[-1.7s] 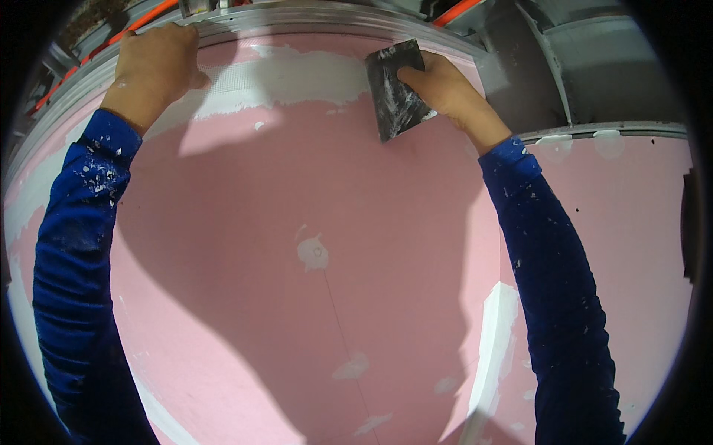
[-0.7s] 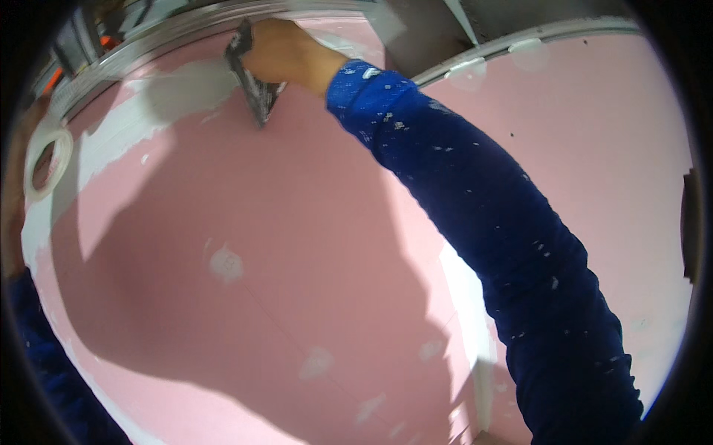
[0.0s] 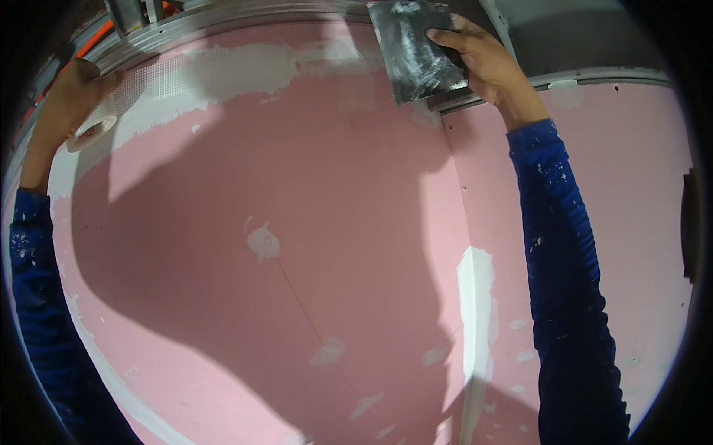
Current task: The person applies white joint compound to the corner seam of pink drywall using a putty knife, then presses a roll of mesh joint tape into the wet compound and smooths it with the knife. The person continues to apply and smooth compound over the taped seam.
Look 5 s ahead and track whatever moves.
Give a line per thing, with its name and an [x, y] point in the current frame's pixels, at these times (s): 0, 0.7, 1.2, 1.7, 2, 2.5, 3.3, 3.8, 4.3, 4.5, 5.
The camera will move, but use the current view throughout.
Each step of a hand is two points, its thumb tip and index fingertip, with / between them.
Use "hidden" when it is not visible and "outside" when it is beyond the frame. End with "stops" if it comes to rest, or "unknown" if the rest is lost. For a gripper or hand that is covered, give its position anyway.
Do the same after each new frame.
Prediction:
dark metal putty knife: [419, 52] [328, 72] [316, 75] [346, 66] [472, 158] [439, 197] [520, 189] [559, 230] [501, 216] [492, 179] [503, 172]
roll of white mesh tape: [92, 129] [91, 137] [111, 134] hidden hidden hidden [244, 179] [260, 192] [329, 292] [307, 267] [272, 223]
cut strip of mesh tape: hidden hidden hidden hidden [315, 130] [315, 130] [403, 104] [500, 224] [433, 205] [411, 157] [383, 132]
left hand: [118, 72]/[91, 85] [122, 73]/[91, 86] [143, 76]/[121, 87] [173, 196]/[163, 170] [207, 387]/[199, 355] outside/[239, 428] [318, 121]/[321, 84] [338, 144]/[329, 141] [412, 248]/[397, 238] [376, 224]/[362, 229] [318, 167]/[319, 167]
right hand: [435, 37]/[426, 28] [321, 38]/[336, 24] [309, 48]/[313, 27] [337, 29]/[341, 15] [475, 121]/[462, 107] [398, 141]/[389, 154] [440, 119]/[458, 120] [509, 177]/[513, 183] [461, 142]/[462, 131] [452, 104]/[446, 91] [462, 105]/[455, 102]

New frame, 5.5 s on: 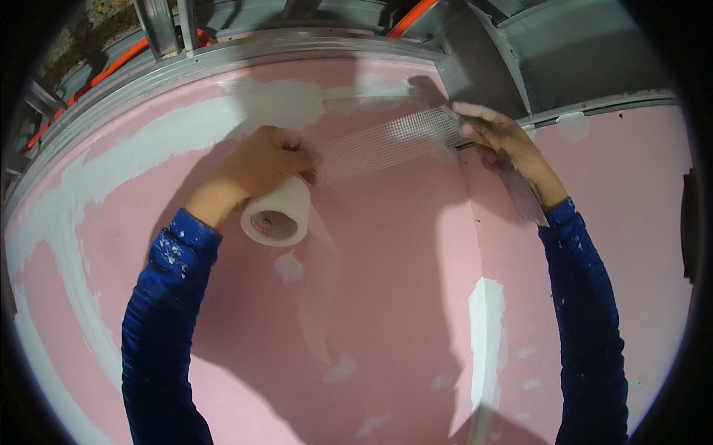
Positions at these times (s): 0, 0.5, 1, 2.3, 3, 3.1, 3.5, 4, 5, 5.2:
dark metal putty knife: [521, 187] [454, 116] [442, 122] [433, 122] [439, 118] [448, 103] [456, 139] [463, 133] [466, 138] [461, 135]
roll of white mesh tape: [276, 214] [276, 134] [267, 139] [287, 134] [290, 133] [291, 132] [290, 131] [295, 130] [311, 123] [307, 127]
cut strip of mesh tape: [384, 142] [374, 92] [414, 111] [370, 97] [370, 93] [377, 92] [378, 92] [376, 94] stops
left hand: [312, 159]/[308, 169] [299, 98]/[303, 95] [330, 111]/[301, 103] [317, 97]/[302, 100] [323, 99]/[302, 97] [325, 98]/[303, 96] [321, 98]/[304, 96] [320, 95]/[305, 95] [323, 92]/[317, 89] [322, 94]/[314, 93]
right hand: [468, 128]/[459, 118] [436, 100]/[428, 95] [421, 80]/[424, 92] [416, 91]/[422, 94] [423, 92]/[431, 89] [432, 71]/[436, 71] [420, 102]/[428, 97] [433, 87]/[432, 81] [426, 103]/[433, 100] [421, 97]/[432, 96]

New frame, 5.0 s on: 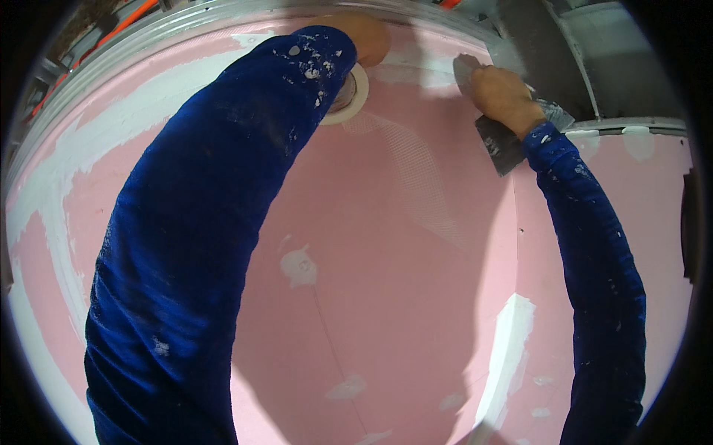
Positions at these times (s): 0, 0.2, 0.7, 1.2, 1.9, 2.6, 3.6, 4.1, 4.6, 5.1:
dark metal putty knife: [517, 133] [512, 130] [512, 133] [512, 151] [475, 163] [465, 167] [460, 156] [445, 115] [443, 118] [442, 126]
roll of white mesh tape: [340, 93] [336, 97] [333, 97] [250, 81] [262, 127] [274, 132] [252, 94] [272, 85] [291, 80] [292, 80]
cut strip of mesh tape: [417, 70] [416, 68] [411, 69] [403, 70] [388, 71] [399, 70] [376, 66] [350, 64] [358, 65] [362, 67]
left hand: [358, 58]/[350, 55] [356, 60]/[346, 59] [348, 58]/[342, 55] [327, 44]/[339, 23] [341, 86]/[349, 50] [352, 88]/[355, 54] [314, 54]/[323, 39] [332, 42]/[346, 27] [348, 50]/[365, 43] [356, 49]/[348, 43]
right hand: [476, 87]/[482, 86] [470, 80]/[482, 81] [472, 83]/[467, 65] [481, 95]/[469, 74] [438, 99]/[414, 60] [435, 96]/[422, 64] [418, 80]/[403, 56] [383, 74]/[373, 62] [379, 72]/[374, 58] [382, 69]/[376, 57]

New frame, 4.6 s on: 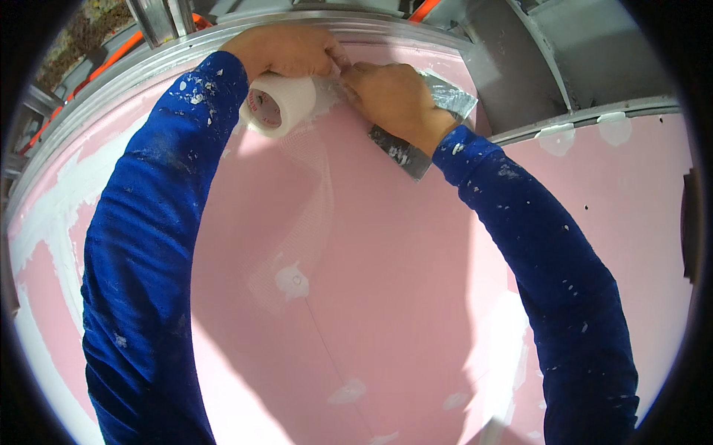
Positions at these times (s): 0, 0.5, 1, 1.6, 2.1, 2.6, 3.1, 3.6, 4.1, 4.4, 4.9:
dark metal putty knife: [421, 128] [420, 136] [489, 107] [490, 111] [481, 114] [474, 113] [474, 133] hidden hidden hidden [535, 283]
roll of white mesh tape: [277, 103] [278, 103] [277, 106] [280, 107] [279, 107] [286, 106] [287, 113] [279, 115] [274, 114] [264, 113] [279, 122]
cut strip of mesh tape: [338, 85] [342, 87] [397, 80] [395, 83] stops
left hand: [327, 72]/[343, 64] [335, 71]/[328, 65] [334, 72]/[321, 67] [338, 68]/[320, 63] [345, 75]/[336, 58] [341, 73]/[338, 64] [327, 82]/[331, 75] [327, 81]/[317, 76] [326, 79]/[317, 75] [323, 85]/[317, 72] [320, 82]/[314, 79]
right hand: [358, 90]/[353, 77] [360, 87]/[354, 76] [457, 79]/[459, 82] [450, 87]/[460, 95] [450, 80]/[463, 101] [449, 89]/[455, 100] [448, 65]/[458, 67] [522, 391]/[517, 401] [511, 429]/[503, 439] [510, 440]/outside [512, 210]/[485, 239]

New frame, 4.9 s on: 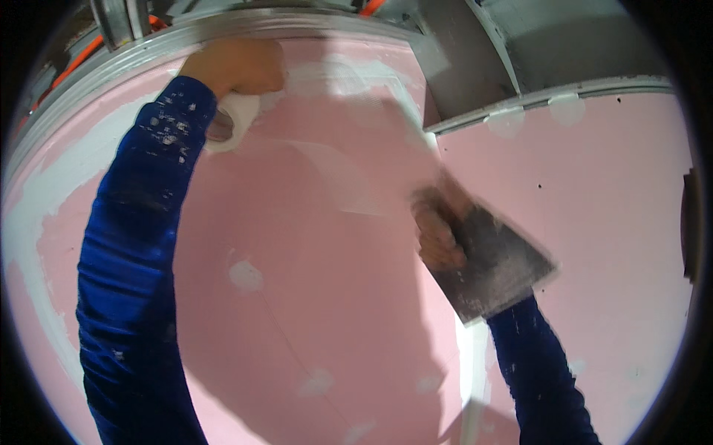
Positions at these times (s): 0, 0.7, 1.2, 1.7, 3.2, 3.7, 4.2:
dark metal putty knife: [490, 261] [423, 107] [413, 108] [408, 136] [389, 124] [430, 92] [382, 77]
right hand: [460, 192]/[435, 222] [405, 74]/[393, 77] [396, 78]/[400, 83] [393, 87]/[393, 75] [398, 114]/[391, 95] [428, 84]/[441, 83] [380, 61]/[384, 57]

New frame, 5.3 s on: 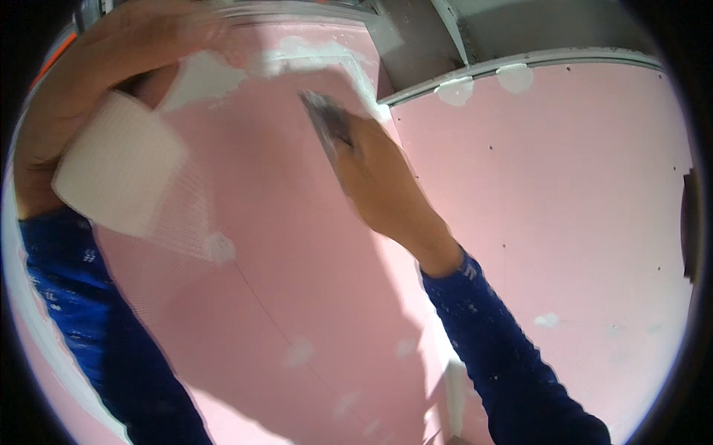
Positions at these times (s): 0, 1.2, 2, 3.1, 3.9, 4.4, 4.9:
dark metal putty knife: [330, 131] [491, 419] [419, 282] [445, 412] [386, 276] [382, 274] [377, 276]
roll of white mesh tape: [123, 164] [431, 353] hidden [285, 232] hidden hidden [306, 188]
left hand: [203, 109]/[236, 58] [435, 351]/[438, 334] [353, 247]/[353, 237] [331, 243]/[337, 235] [342, 236]/[343, 227] [351, 235]/[351, 215] [362, 177]/[351, 179]
right hand: [330, 157]/[330, 123] [488, 383]/[460, 384] [410, 239]/[409, 245] [453, 407]/[448, 398] [391, 267]/[391, 273] [390, 267]/[388, 283] [383, 264]/[383, 274]

